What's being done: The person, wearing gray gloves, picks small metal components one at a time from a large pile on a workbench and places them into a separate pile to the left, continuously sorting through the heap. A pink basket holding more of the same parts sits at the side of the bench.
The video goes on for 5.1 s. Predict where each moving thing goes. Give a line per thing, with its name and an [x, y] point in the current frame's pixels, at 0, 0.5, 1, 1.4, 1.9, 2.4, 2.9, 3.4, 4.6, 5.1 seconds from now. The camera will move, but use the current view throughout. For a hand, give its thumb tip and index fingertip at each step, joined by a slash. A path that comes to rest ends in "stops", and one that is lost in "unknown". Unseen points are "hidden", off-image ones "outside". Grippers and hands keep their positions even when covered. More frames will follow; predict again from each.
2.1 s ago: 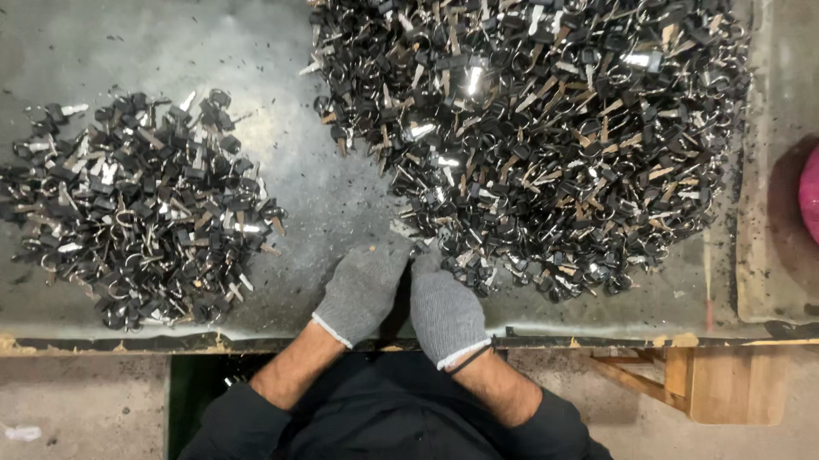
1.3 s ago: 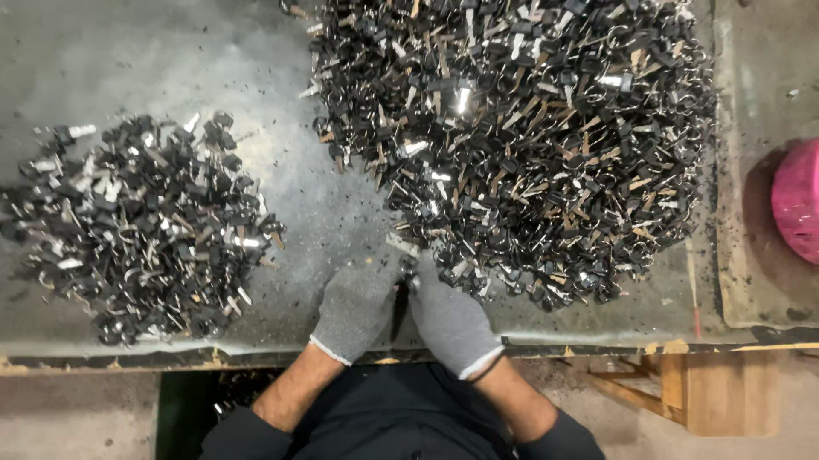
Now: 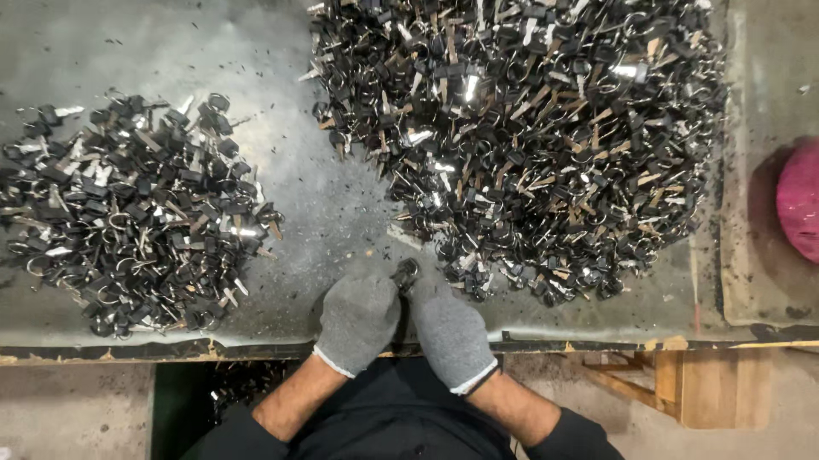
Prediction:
black-headed keys on ring: [407, 272] [408, 272] [402, 263] [403, 262] [396, 259] [408, 281] [405, 270] hidden [270, 245] [270, 245]
black-headed keys on ring: hidden hidden hidden hidden hidden hidden hidden [416, 234] [411, 261] [404, 261]
small metal trimming blade: [409, 298] [406, 317] [409, 281] [420, 274] [416, 275] [413, 277] [410, 279] [414, 309] [409, 278] [416, 272]
left hand: [388, 292]/[389, 289] [398, 279]/[399, 252] [389, 282]/[393, 263] [391, 288]/[395, 243] [384, 286]/[399, 268] [390, 290]/[381, 284] [394, 292]/[384, 288] [423, 237]/[410, 218] [387, 278]/[398, 251] [396, 287]/[398, 269]
right hand: [422, 301]/[426, 289] [407, 333]/[420, 311] [408, 302]/[424, 273] [408, 293]/[419, 259] [424, 299]/[429, 267] [416, 303]/[432, 293] [411, 296]/[424, 282] [411, 324]/[430, 261] [422, 284]/[438, 243] [410, 287]/[425, 268]

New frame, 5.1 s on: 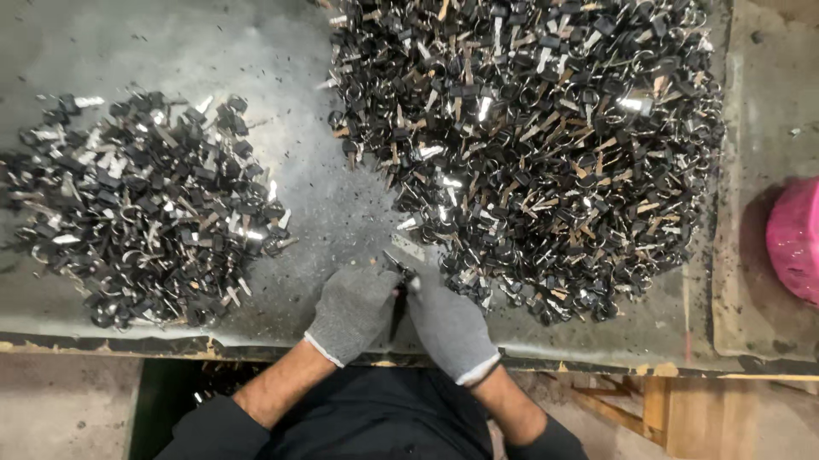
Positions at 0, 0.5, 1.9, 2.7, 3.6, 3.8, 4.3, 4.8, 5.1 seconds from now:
black-headed keys on ring: [403, 271] [401, 272] [418, 290] [405, 280] [408, 277] [409, 277] [403, 266] stops
small metal trimming blade: [415, 282] [425, 271] [414, 303] hidden [408, 284] [407, 288] [406, 279] [410, 270] [406, 286]
left hand: [394, 296]/[398, 278] [390, 294]/[390, 262] [414, 285]/[430, 277] [390, 291]/[397, 276] [391, 288]/[412, 264] [389, 288]/[411, 266] [385, 289]/[394, 262] [380, 293]/[387, 262] [388, 295]/[382, 286]
right hand: [408, 298]/[423, 279] [413, 286]/[422, 270] [415, 329]/[432, 319] [419, 296]/[426, 281] [413, 295]/[423, 288] [414, 287]/[430, 282] [407, 299]/[432, 264] [403, 287]/[417, 278] [417, 313]/[429, 277]

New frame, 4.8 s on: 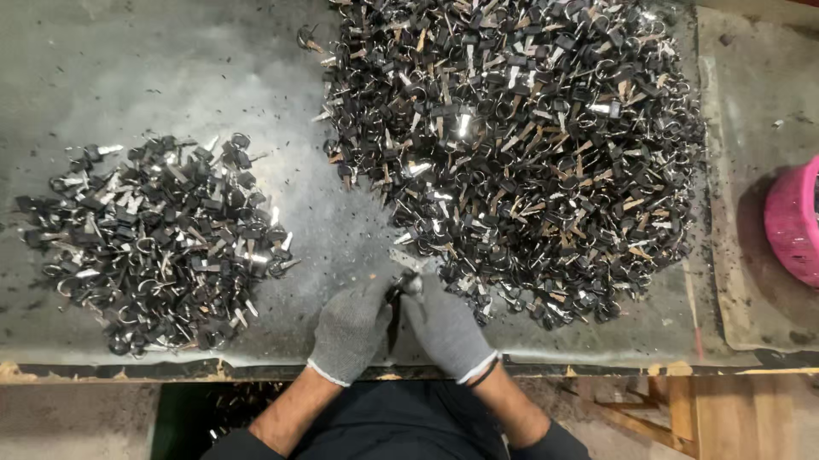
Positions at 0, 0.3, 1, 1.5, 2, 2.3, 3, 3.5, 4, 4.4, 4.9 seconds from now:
black-headed keys on ring: [403, 284] [407, 286] [338, 260] [292, 271] stops
black-headed keys on ring: hidden hidden hidden [411, 281] [427, 289] [411, 284] [414, 282] [415, 284] [409, 285] [413, 282] [412, 307]
small metal trimming blade: [413, 285] [411, 302] [418, 305] [418, 317] [430, 304] [418, 296] [417, 299] [417, 302] [419, 302] [420, 309] [423, 317]
left hand: [385, 308]/[389, 277] [393, 311]/[387, 302] [364, 279]/[350, 276] [392, 276]/[392, 270] [415, 298]/[419, 284] [395, 302]/[401, 285] [398, 314]/[403, 293] [396, 298]/[406, 280] [395, 304]/[399, 274] [395, 305]/[404, 283] [394, 309]/[399, 290]
right hand: [408, 302]/[421, 293] [423, 327]/[433, 291] [414, 321]/[421, 280] [413, 328]/[430, 288] [430, 327]/[445, 320] [407, 310]/[418, 278] [434, 326]/[431, 277] [420, 310]/[436, 269] [421, 310]/[433, 267] [422, 322]/[431, 297] [422, 333]/[438, 299]

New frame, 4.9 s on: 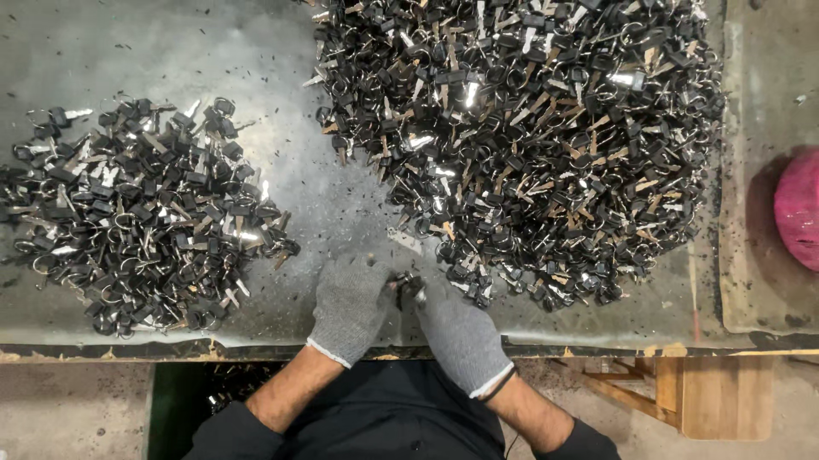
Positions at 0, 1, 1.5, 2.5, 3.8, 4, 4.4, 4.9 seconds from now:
black-headed keys on ring: [409, 286] [402, 280] [411, 259] [408, 262] [290, 235] stops
black-headed keys on ring: hidden hidden hidden hidden [390, 258] [390, 265] [401, 258] [404, 245]
small metal trimming blade: [420, 295] [409, 314] [411, 277] [412, 276] [422, 276] [410, 274] [405, 270] [399, 260]
left hand: [391, 288]/[396, 269] [386, 291]/[405, 260] [394, 280]/[397, 258] [389, 281]/[395, 270] [384, 272]/[386, 255] [387, 273]/[393, 253] [380, 275]/[387, 258] [377, 270]/[390, 248]
right hand: [419, 311]/[436, 278] [409, 325]/[432, 278] [410, 296]/[426, 273] [413, 291]/[423, 274] [419, 291]/[435, 283] [406, 292]/[420, 277] [417, 281]/[432, 242] [410, 277]/[420, 273]

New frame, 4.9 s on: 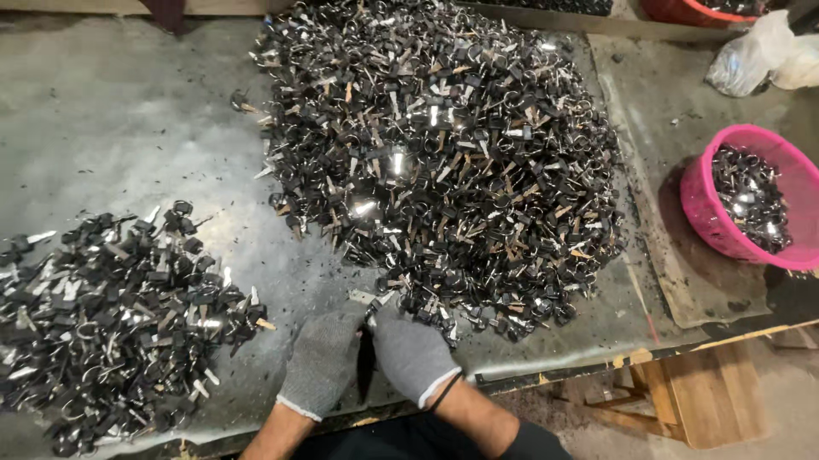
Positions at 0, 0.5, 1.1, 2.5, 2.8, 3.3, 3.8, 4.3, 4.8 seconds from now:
black-headed keys on ring: [375, 307] [373, 309] [376, 343] [373, 315] [374, 308] [373, 313] [369, 312] [373, 316] [373, 320]
small metal trimming blade: [372, 322] [377, 324] [371, 361] hidden [375, 326] stops
left hand: [352, 336]/[361, 312] [353, 337]/[360, 311] [374, 337]/[390, 322] [357, 334]/[360, 317] [361, 335]/[361, 319] [358, 341]/[368, 319] [358, 334]/[363, 323] [361, 337]/[370, 319] [365, 337]/[368, 314]
right hand: [386, 337]/[395, 331] [374, 343]/[389, 327] [367, 381]/[374, 346] [381, 344]/[395, 331] [389, 351]/[393, 329] [392, 335]/[396, 321] [378, 350]/[392, 324] [399, 349]/[399, 304] [388, 335]/[398, 289]

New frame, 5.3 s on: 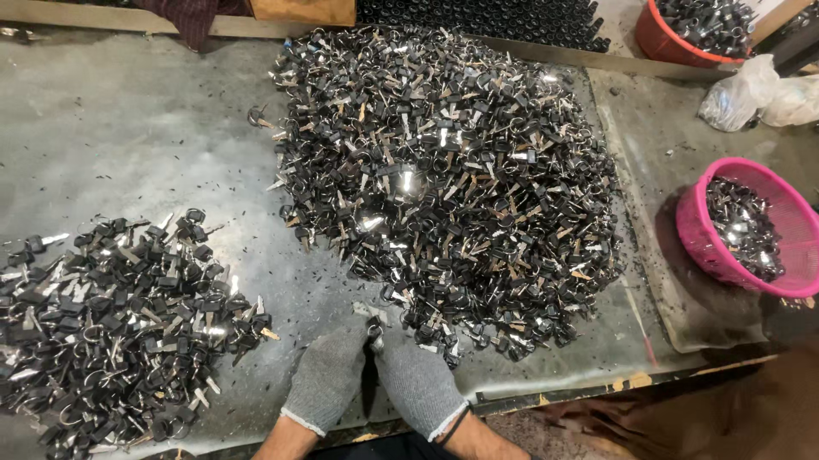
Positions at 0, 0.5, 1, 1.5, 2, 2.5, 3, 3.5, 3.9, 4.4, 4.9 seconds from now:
left hand: [360, 348]/[366, 326] [358, 340]/[363, 325] [362, 344]/[366, 330] [363, 348]/[369, 331] [359, 348]/[357, 319] [355, 357]/[367, 331] [363, 355]/[356, 346] [364, 362]/[366, 345] [365, 358]/[360, 352] [362, 359]/[357, 346] [358, 356]/[362, 341]
right hand: [380, 359]/[397, 324] [392, 341]/[396, 329] [385, 353]/[393, 337] [388, 350]/[400, 319] [388, 357]/[385, 345] [390, 356]/[395, 337] [389, 371]/[402, 359] [388, 357]/[402, 331] [390, 351]/[395, 304] [388, 361]/[402, 313] [380, 370]/[397, 361]

